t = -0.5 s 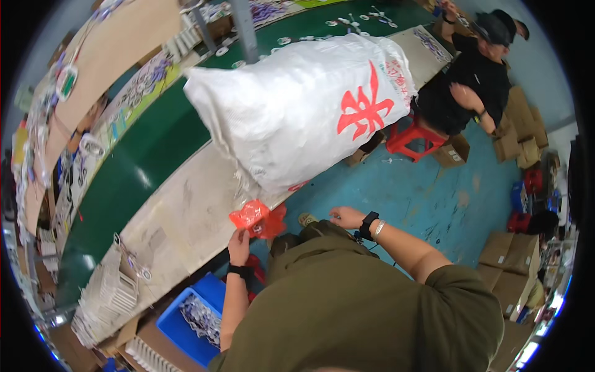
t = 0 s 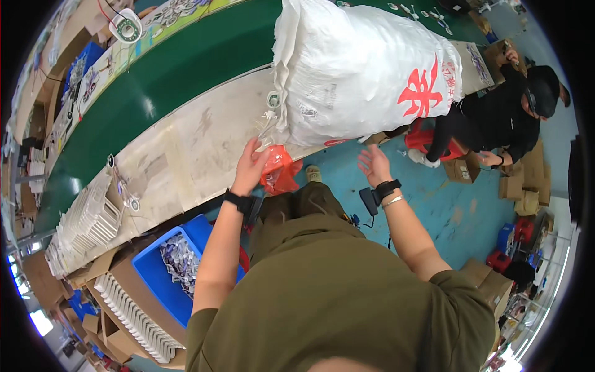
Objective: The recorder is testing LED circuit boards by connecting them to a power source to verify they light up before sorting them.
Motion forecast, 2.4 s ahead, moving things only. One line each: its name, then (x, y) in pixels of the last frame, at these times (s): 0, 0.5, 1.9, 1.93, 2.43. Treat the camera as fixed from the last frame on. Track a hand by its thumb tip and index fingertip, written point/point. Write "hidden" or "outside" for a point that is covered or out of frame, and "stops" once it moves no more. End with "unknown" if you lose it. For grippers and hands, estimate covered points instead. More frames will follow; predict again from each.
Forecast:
large white woven sack with red print: (363, 74) (359, 68) (377, 68) (374, 71) (397, 71)
left hand: (266, 153)/(257, 139) (264, 91)/(272, 90) unknown
right hand: (373, 145)/(367, 147) (405, 120)/(384, 117) (432, 106)/(423, 100) (431, 106)/(422, 101) (434, 115)/(426, 114)

